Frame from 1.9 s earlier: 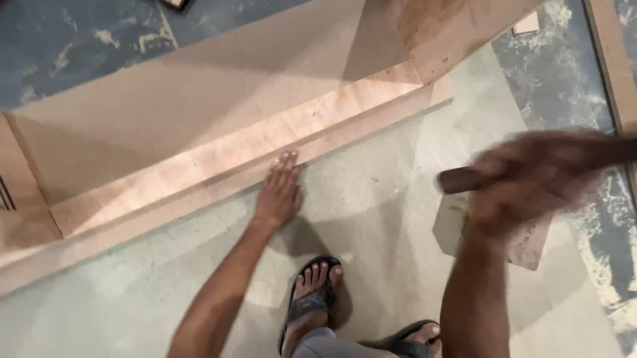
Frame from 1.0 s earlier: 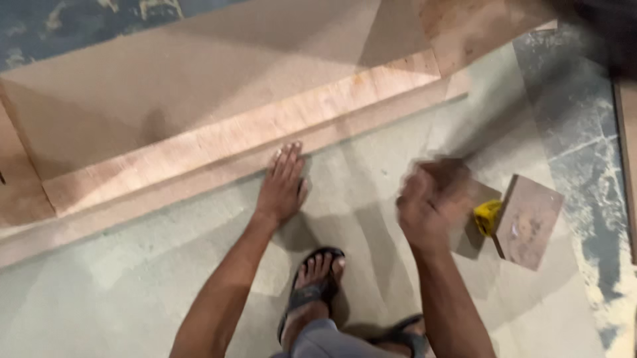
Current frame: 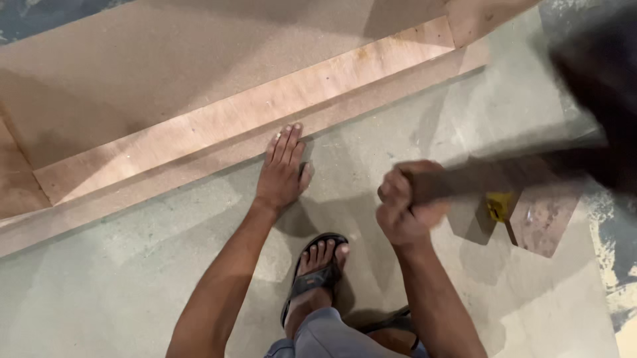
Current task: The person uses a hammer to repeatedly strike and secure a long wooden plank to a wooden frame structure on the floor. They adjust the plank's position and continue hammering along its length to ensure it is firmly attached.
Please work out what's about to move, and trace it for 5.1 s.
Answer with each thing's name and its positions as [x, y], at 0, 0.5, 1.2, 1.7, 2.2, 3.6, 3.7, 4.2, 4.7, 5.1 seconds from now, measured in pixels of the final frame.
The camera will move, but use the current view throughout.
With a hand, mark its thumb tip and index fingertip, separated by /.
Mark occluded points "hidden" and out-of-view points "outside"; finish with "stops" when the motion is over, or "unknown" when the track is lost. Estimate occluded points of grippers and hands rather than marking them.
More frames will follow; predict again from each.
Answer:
ball-peen hammer with wooden handle: [518, 171] [398, 128] [465, 141] [465, 141] [465, 141] [391, 145] [335, 148] [161, 200] [71, 244] [51, 250]
left hand: [308, 168]/[300, 142] [309, 171]/[301, 143] [447, 104]/[453, 72] [431, 95]/[433, 60] [392, 82]/[390, 53] [96, 193]/[67, 221] [90, 194]/[65, 219] [101, 204]/[75, 210] [140, 233]/[101, 224] [139, 232]/[97, 225]
right hand: [392, 178]/[392, 172] [378, 159]/[379, 164] [473, 161]/[477, 157] [473, 158]/[476, 156] [474, 155]/[477, 152] [384, 145]/[408, 129] [334, 152]/[356, 129] [185, 201]/[179, 172] [118, 230]/[66, 212] [107, 229]/[49, 226]

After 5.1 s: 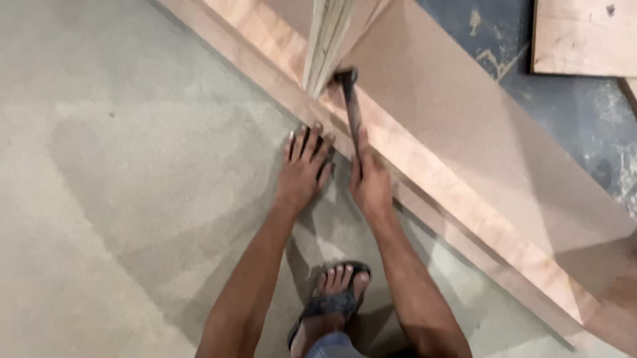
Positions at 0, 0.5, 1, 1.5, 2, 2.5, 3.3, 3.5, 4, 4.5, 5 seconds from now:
ball-peen hammer with wooden handle: [356, 131] [358, 130] [382, 162] [374, 158] [367, 164] [372, 164] [379, 167] [382, 168] [371, 164] [369, 173] [366, 173]
left hand: [330, 165]/[331, 132] [330, 163]/[330, 131] [327, 154]/[324, 123] [327, 149]/[316, 117] [336, 99]/[313, 74] [329, 112]/[316, 84] [346, 126]/[338, 104] [319, 109]/[325, 100] [307, 93]/[304, 82] [316, 99]/[288, 78] [311, 103]/[289, 74]
right hand: [360, 153]/[373, 120] [359, 156]/[370, 123] [374, 171]/[377, 161] [370, 172]/[373, 164] [359, 172]/[360, 180] [362, 171]/[361, 170] [369, 177]/[366, 175] [372, 177]/[369, 176] [360, 176]/[362, 176] [362, 182]/[362, 176] [361, 178]/[363, 171]

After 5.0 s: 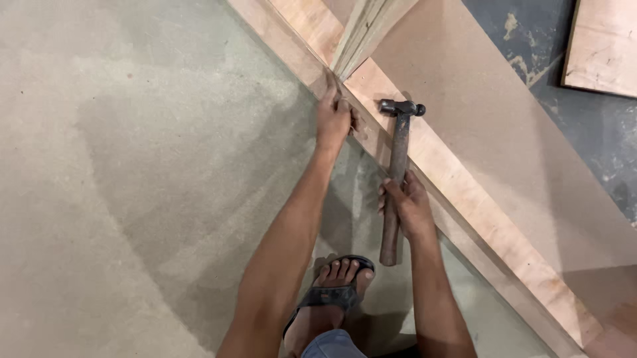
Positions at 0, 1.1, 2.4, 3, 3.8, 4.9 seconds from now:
ball-peen hammer with wooden handle: [396, 175] [440, 174] [618, 214] [550, 198] [452, 195] [498, 332]
left hand: [347, 98]/[327, 67] [264, 155]/[243, 126] [628, 231]/outside [566, 216]/[584, 200] [463, 208]/[482, 188] [538, 265]/[573, 258]
right hand: [388, 180]/[390, 173] [431, 202]/[446, 187] outside [569, 314]/[598, 320] [531, 235]/[551, 236] [543, 332]/[548, 324]

